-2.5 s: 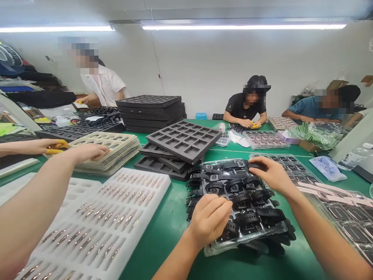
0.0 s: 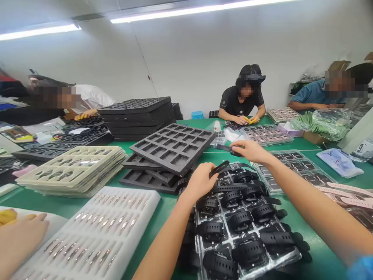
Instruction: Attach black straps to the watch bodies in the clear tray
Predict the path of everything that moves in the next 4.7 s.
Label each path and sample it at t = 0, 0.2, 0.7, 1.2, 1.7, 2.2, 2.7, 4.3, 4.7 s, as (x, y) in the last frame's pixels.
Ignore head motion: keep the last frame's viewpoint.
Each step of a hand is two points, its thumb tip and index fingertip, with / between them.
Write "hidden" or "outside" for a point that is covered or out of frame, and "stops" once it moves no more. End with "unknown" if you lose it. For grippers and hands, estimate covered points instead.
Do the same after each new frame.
black strap watch: (232, 150) (220, 165) (233, 166) (235, 167) (235, 157) (288, 163) (267, 182) (246, 236) (245, 229)
black strap watch: (217, 170) (208, 178) (220, 171) (212, 169) (219, 156) (220, 165) (223, 169) (221, 174) (221, 174)
left hand: (216, 174)/(216, 171) (209, 180)/(213, 176) (223, 165)/(221, 161) (218, 164)/(217, 161) (223, 158)/(221, 155) (221, 166)/(219, 163) (220, 171)/(220, 162) outside/(243, 226) (259, 265)/(238, 228)
right hand: (232, 149)/(230, 150) (211, 161)/(212, 160) (228, 164)/(227, 162) (234, 170)/(233, 166) (238, 159)/(237, 157) (286, 162)/(280, 158) (267, 185)/(257, 176) unknown

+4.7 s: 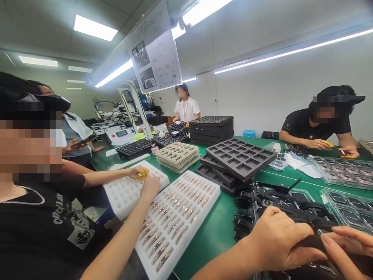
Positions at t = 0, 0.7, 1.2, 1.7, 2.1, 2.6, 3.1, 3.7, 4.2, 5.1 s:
black strap watch: (319, 237) (317, 233) (306, 210) (311, 221) (309, 217) (313, 216) (316, 237) (342, 257) (324, 232) (305, 235)
left hand: (337, 269)/(308, 236) (334, 250)/(322, 224) (294, 198)/(308, 202) (308, 210)/(313, 206) (311, 215)/(313, 207) (313, 216)/(311, 209) (315, 227)/(317, 237) (340, 253)/(347, 279) (310, 237)/(318, 228) (305, 229)/(302, 224)

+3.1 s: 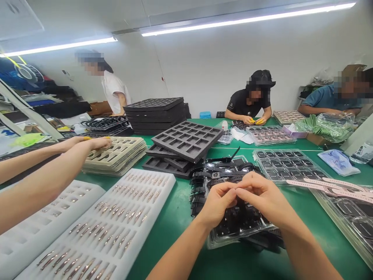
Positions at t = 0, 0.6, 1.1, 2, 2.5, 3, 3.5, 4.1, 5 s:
black strap watch: (240, 196) (253, 204) (246, 189) (237, 196) (249, 196) (249, 195) (247, 197) (242, 199) (241, 197)
left hand: (238, 190)/(243, 194) (252, 203)/(258, 215) (238, 197)/(243, 188) (235, 192)/(235, 188) (240, 204)/(239, 187) (238, 200)/(239, 192) (240, 202)/(241, 194) (242, 207)/(242, 197) (241, 204)/(240, 194)
right hand: (235, 188)/(234, 192) (254, 166)/(254, 171) (241, 190)/(239, 189) (241, 205)/(239, 190) (247, 195)/(247, 198) (248, 196)/(249, 199) (253, 199)/(248, 193) (249, 200)/(241, 198) (245, 202)/(241, 201)

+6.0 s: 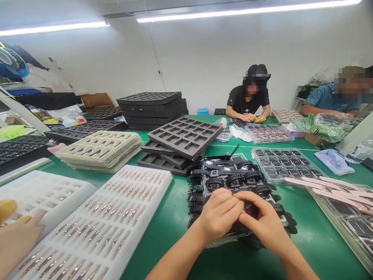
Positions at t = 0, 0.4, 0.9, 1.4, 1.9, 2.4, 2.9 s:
black strap watch: (247, 208) (251, 216) (248, 151) (238, 157) stops
black strap watch: (226, 158) (226, 158) (226, 158) (226, 158) (230, 134) (233, 186) (251, 196)
left hand: (238, 209)/(246, 208) (237, 220)/(244, 220) (202, 189)/(206, 183) (201, 188)/(208, 187) (203, 189)/(210, 189) (226, 177)/(236, 177) (223, 179)/(227, 184)
right hand: (240, 212)/(238, 199) (245, 216)/(243, 213) (242, 155)/(240, 151) (237, 159)/(234, 156) (230, 138)/(233, 144) (240, 196)/(231, 186) (286, 223)/(271, 199)

